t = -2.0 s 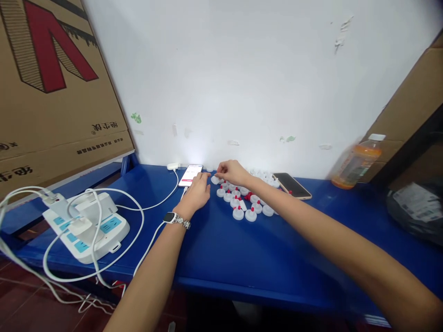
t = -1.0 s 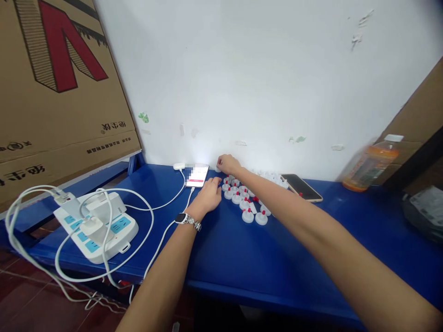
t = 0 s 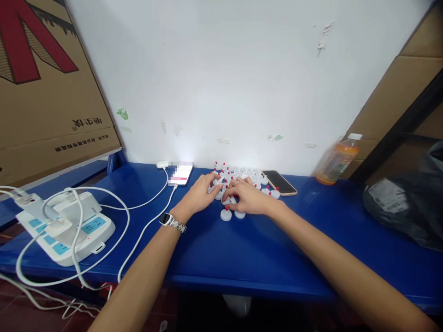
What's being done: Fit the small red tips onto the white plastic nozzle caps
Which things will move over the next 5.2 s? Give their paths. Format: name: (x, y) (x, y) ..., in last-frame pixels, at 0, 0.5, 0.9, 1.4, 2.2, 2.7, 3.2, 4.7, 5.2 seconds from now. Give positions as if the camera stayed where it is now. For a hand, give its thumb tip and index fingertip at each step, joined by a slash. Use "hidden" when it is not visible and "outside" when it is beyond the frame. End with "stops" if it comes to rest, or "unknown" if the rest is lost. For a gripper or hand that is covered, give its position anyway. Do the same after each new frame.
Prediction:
white plastic nozzle cap: (217, 182) (220, 184) (221, 184) (221, 184) (229, 185) (234, 185) (225, 178) (225, 166) (235, 168)
small red tip: hidden hidden hidden (232, 191) (235, 180) (231, 175) (227, 170) hidden hidden
left hand: (223, 185)/(222, 181) (225, 186)/(223, 183) (226, 187)/(224, 184) (226, 186)/(225, 185) (233, 188)/(234, 184) (238, 191)/(239, 179) (229, 185)/(225, 164) (220, 188)/(222, 190) (221, 187)/(223, 190)
right hand: (226, 207)/(224, 204) (237, 202)/(234, 200) (233, 200)/(229, 204) (234, 192)/(234, 192) (237, 178)/(235, 181) (237, 178)/(241, 188) (228, 169)/(229, 175) (223, 159)/(224, 160) (234, 163)/(234, 163)

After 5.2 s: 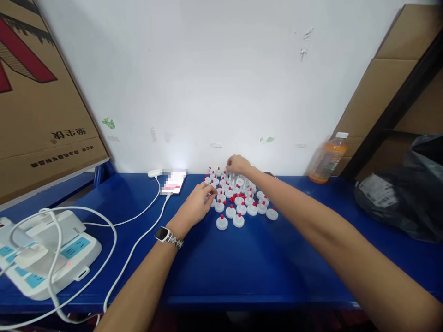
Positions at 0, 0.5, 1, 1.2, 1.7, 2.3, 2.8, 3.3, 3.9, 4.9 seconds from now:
white plastic nozzle cap: hidden hidden (218, 190) (216, 189) (217, 189) (225, 192) (230, 191) (229, 191) (232, 174) hidden
small red tip: hidden hidden hidden hidden (228, 192) (231, 184) (234, 183) hidden hidden hidden
left hand: (215, 195)/(218, 197) (216, 194)/(219, 193) (223, 194)/(223, 186) (221, 193)/(221, 186) (222, 192)/(221, 186) (229, 196)/(230, 189) (233, 198)/(236, 186) (234, 198)/(237, 183) (223, 195)/(222, 190) (229, 202)/(233, 199)
right hand: (228, 168)/(228, 167) (226, 167)/(225, 167) (228, 186)/(226, 191) (227, 199)/(230, 202) (230, 193)/(229, 195) (234, 186)/(233, 186) (236, 182)/(240, 194) (232, 185)/(232, 196) (231, 165)/(228, 165) (232, 201)/(235, 198)

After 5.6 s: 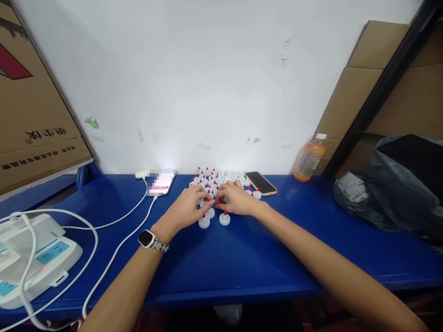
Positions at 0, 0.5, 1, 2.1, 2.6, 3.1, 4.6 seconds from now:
white plastic nozzle cap: hidden hidden (220, 175) (214, 184) (214, 183) (215, 187) (217, 180)
small red tip: hidden (235, 178) (235, 181) (227, 182) (220, 180) hidden hidden
left hand: (214, 202)/(211, 206) (216, 175)/(216, 175) (222, 169)/(220, 171) (215, 170)/(216, 183) (214, 173)/(213, 181) (212, 173)/(214, 178) (209, 181)/(209, 184)
right hand: (216, 207)/(219, 207) (237, 181)/(236, 181) (237, 182)/(235, 183) (227, 181)/(230, 184) (220, 177)/(226, 184) (216, 179)/(219, 190) (217, 177)/(220, 176)

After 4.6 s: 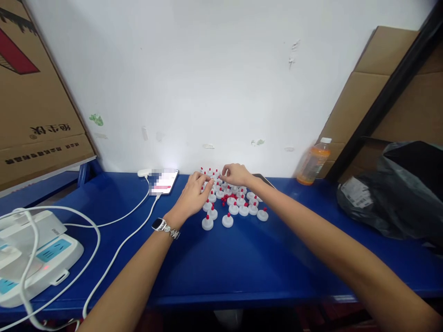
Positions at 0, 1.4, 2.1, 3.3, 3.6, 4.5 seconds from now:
white plastic nozzle cap: hidden (212, 184) (222, 187) (217, 200) hidden hidden
small red tip: hidden (219, 184) (223, 179) (217, 194) hidden hidden
left hand: (213, 181)/(213, 185) (215, 187)/(214, 184) (225, 191)/(224, 189) (207, 187)/(209, 186) (210, 188)/(211, 190) (219, 191)/(218, 179)
right hand: (220, 178)/(222, 177) (221, 188)/(220, 188) (226, 177)/(227, 183) (219, 196)/(219, 199) (212, 195)/(211, 197) (225, 176)/(224, 181)

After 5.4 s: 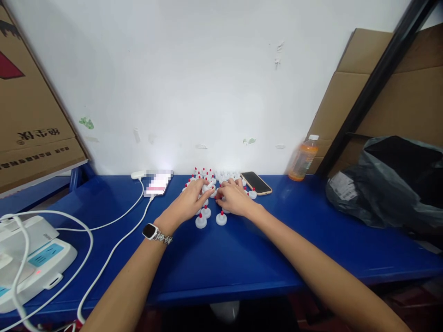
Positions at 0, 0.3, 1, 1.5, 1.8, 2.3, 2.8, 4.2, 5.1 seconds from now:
white plastic nozzle cap: (208, 187) (210, 188) (217, 190) (215, 189) (214, 189) (216, 194) (213, 192) hidden hidden
left hand: (213, 189)/(210, 187) (215, 191)/(212, 189) (221, 195)/(220, 196) (219, 194)/(216, 196) (220, 196)/(217, 197) (209, 196)/(206, 189) (200, 195)/(201, 195) (213, 193)/(211, 190) (218, 194)/(218, 189)
right hand: (218, 199)/(219, 201) (219, 185)/(221, 182) (219, 183)/(223, 185) (217, 183)/(223, 193) (215, 185)/(220, 195) (220, 189)/(218, 191) (218, 189)/(212, 187) (218, 192)/(218, 193) (218, 182)/(219, 183)

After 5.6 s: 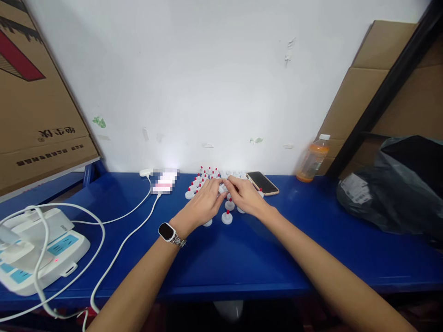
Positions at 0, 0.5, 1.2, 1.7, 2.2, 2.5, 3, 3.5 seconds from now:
white plastic nozzle cap: (223, 189) (224, 188) (225, 182) (224, 173) hidden hidden hidden hidden
left hand: (226, 193)/(227, 187) (228, 194)/(230, 183) (218, 189)/(217, 181) (218, 189)/(218, 183) (219, 188)/(218, 184) (219, 188)/(218, 185) (220, 189)/(219, 186) (223, 190)/(224, 187)
right hand: (225, 182)/(232, 192) (224, 180)/(230, 191) (226, 177)/(227, 180) (225, 169)/(226, 171) (224, 188)/(225, 192) (225, 198)/(227, 198) (226, 195)/(227, 197) (227, 178)/(228, 180)

